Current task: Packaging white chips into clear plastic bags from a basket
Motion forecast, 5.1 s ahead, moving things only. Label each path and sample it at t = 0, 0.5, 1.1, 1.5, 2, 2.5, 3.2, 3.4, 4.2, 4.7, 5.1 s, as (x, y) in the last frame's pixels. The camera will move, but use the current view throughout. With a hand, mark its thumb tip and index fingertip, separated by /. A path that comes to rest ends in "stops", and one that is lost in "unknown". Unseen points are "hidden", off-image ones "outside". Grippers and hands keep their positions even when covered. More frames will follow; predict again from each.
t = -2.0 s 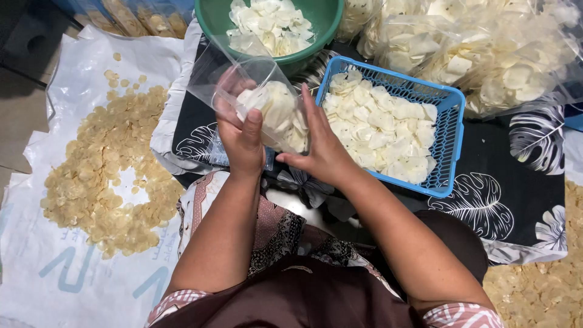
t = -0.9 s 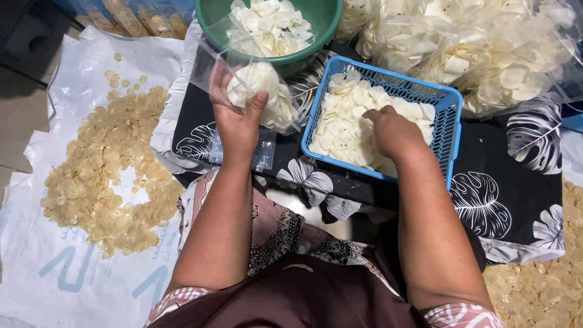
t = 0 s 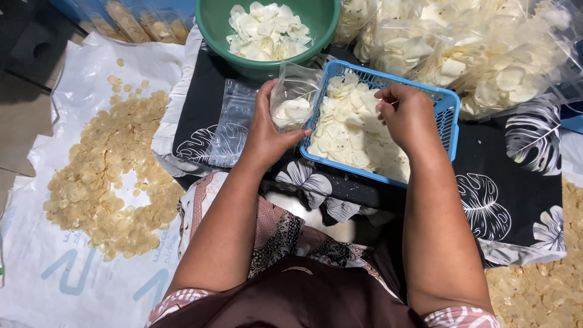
clear plastic bag of white chips: (294, 102) (301, 107) (301, 109) (300, 109) (301, 110) (302, 112) (302, 113) (298, 108) (293, 105) (300, 107) (303, 108)
white chip: hidden hidden hidden hidden hidden hidden hidden hidden (385, 115) (367, 75) hidden
left hand: (313, 133)/(277, 81) (316, 140)/(286, 83) (317, 141)/(286, 84) (317, 139)/(285, 82) (319, 139)/(285, 83) (321, 144)/(287, 85) (318, 142)/(288, 87) (317, 136)/(284, 84) (313, 131)/(278, 84) (315, 132)/(283, 85) (315, 135)/(284, 86)
right hand: (383, 109)/(377, 102) (382, 78)/(384, 80) (386, 113)/(383, 106) (367, 130)/(365, 128) (360, 135)/(353, 136) (380, 96)/(381, 92) (374, 93)/(378, 88) (409, 116)/(408, 111) (378, 115)/(374, 116) (378, 76)/(386, 66) (360, 81)/(353, 67)

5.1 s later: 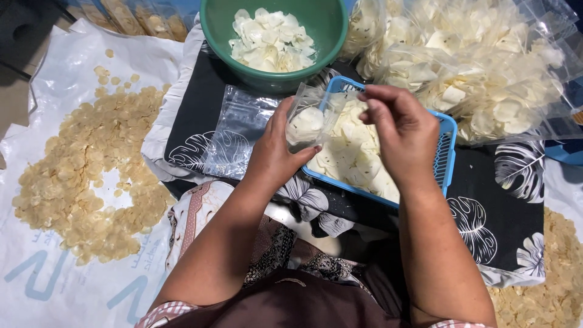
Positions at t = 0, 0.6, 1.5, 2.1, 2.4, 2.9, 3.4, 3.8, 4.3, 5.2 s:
white chip: hidden hidden hidden hidden hidden (374, 121) (374, 92) hidden hidden hidden
right hand: (374, 100)/(370, 85) (375, 140)/(366, 115) (385, 100)/(379, 98) (389, 120)/(386, 115) (375, 141)/(372, 117) (376, 127)/(377, 124) (386, 100)/(392, 96) (366, 107)/(360, 104) (399, 135)/(390, 116) (400, 124)/(399, 121)

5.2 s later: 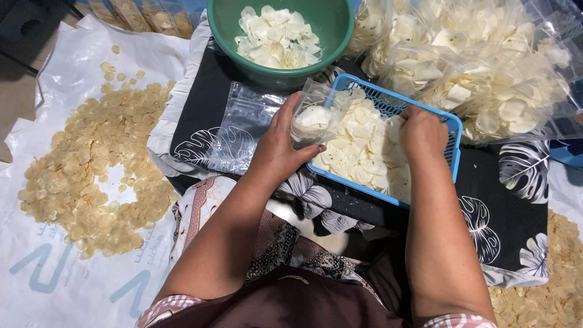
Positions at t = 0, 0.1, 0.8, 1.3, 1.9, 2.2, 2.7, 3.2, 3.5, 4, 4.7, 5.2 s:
clear plastic bag of white chips: (315, 115) (315, 115) (317, 115) (317, 115) (318, 115) (314, 115) (310, 115) (300, 134) (319, 169) (329, 204) (333, 198) (321, 201)
left hand: (324, 147)/(298, 91) (324, 146)/(299, 91) (324, 145)/(299, 91) (325, 145)/(301, 93) (325, 145)/(302, 92) (324, 148)/(303, 94) (323, 152)/(290, 92) (303, 167)/(288, 101) (323, 187)/(323, 125) (317, 191)/(340, 156) (334, 185)/(356, 162) (342, 195)/(348, 163)
right hand: (403, 123)/(402, 120) (402, 110)/(402, 109) (395, 103)/(388, 92) (386, 148)/(383, 135) (387, 94)/(379, 97) (329, 117)/(326, 109) (318, 139)/(337, 108) (342, 140)/(343, 139) (350, 194)/(344, 164) (353, 258)/(348, 220) (351, 225)/(350, 209) (348, 196)/(353, 192)

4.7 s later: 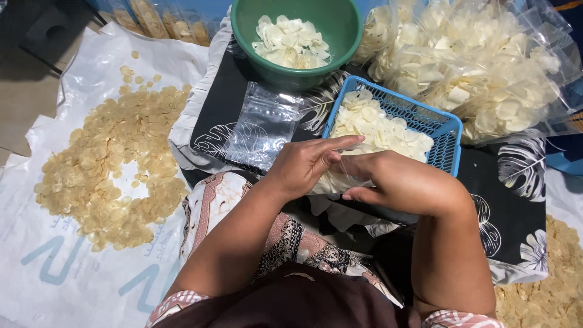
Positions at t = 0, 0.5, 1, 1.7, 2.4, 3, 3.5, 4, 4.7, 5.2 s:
clear plastic bag of white chips: (335, 171) (324, 177) (328, 179) (327, 179) (321, 178) (317, 170) (316, 160) (317, 160) (318, 155) (486, 122)
left hand: (337, 156)/(355, 138) (343, 172)/(348, 144) (348, 181)/(352, 154) (344, 174)/(349, 151) (343, 169)/(343, 146) (336, 152)/(334, 138) (323, 130)/(321, 122) (319, 128)/(318, 118) (313, 131)/(322, 128) (339, 158)/(343, 116)
right hand: (351, 197)/(350, 185) (349, 171)/(352, 169) (369, 189)/(359, 183) (359, 177)/(354, 175) (350, 166)/(344, 164) (352, 151)/(353, 134) (350, 135)/(352, 125) (350, 133)/(354, 130) (359, 136)/(364, 137) (563, 112)/(564, 114)

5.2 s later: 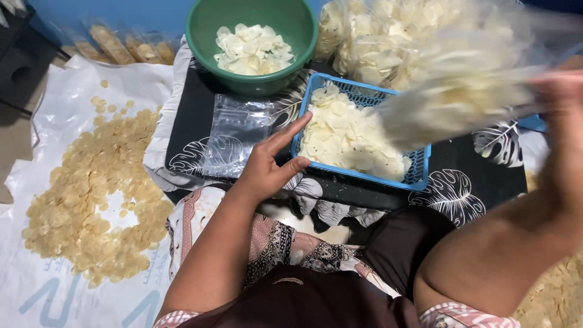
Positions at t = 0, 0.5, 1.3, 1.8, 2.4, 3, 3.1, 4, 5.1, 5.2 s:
clear plastic bag of white chips: (451, 102) (475, 101) (494, 101) (493, 98) (499, 90) stops
empty clear plastic bag: (237, 135) (237, 135) (237, 135) (237, 135) (237, 135) (236, 123) (238, 122) (285, 186) (306, 119) (309, 116)
left hand: (311, 162)/(308, 118) (315, 149)/(314, 118) (314, 148)/(316, 120) (312, 151)/(313, 121) (235, 111)/(228, 94) (281, 152)/(244, 121) (275, 157)/(246, 124) (246, 200)/(283, 167) (300, 153)/(292, 118) (300, 153)/(293, 117)

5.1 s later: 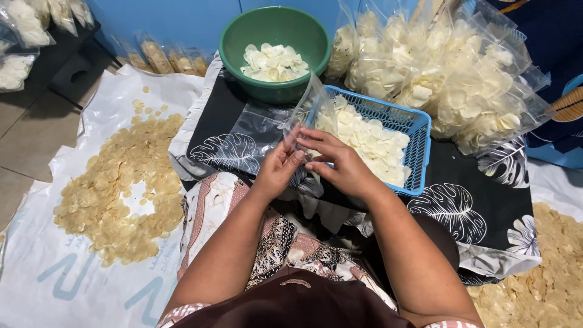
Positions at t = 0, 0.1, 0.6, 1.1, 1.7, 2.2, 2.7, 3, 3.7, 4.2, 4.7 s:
empty clear plastic bag: (308, 123) (310, 120) (310, 123) (308, 123) (308, 124) (301, 121) (299, 124) (300, 127) (293, 118) (300, 131) (303, 155)
left hand: (302, 153)/(297, 124) (301, 153)/(298, 123) (300, 155)/(298, 125) (299, 155)/(298, 125) (300, 156)/(299, 126) (309, 158)/(305, 135) (302, 159)/(283, 126) (296, 157)/(282, 123) (307, 164)/(278, 125) (287, 151)/(284, 122) (340, 183)/(329, 157)
right hand: (306, 165)/(299, 140) (307, 165)/(300, 141) (306, 169)/(299, 145) (307, 166)/(299, 144) (308, 166)/(298, 144) (307, 158)/(302, 132) (304, 155)/(298, 135) (317, 146)/(310, 130) (303, 160)/(288, 142) (310, 166)/(295, 123) (292, 154)/(291, 127)

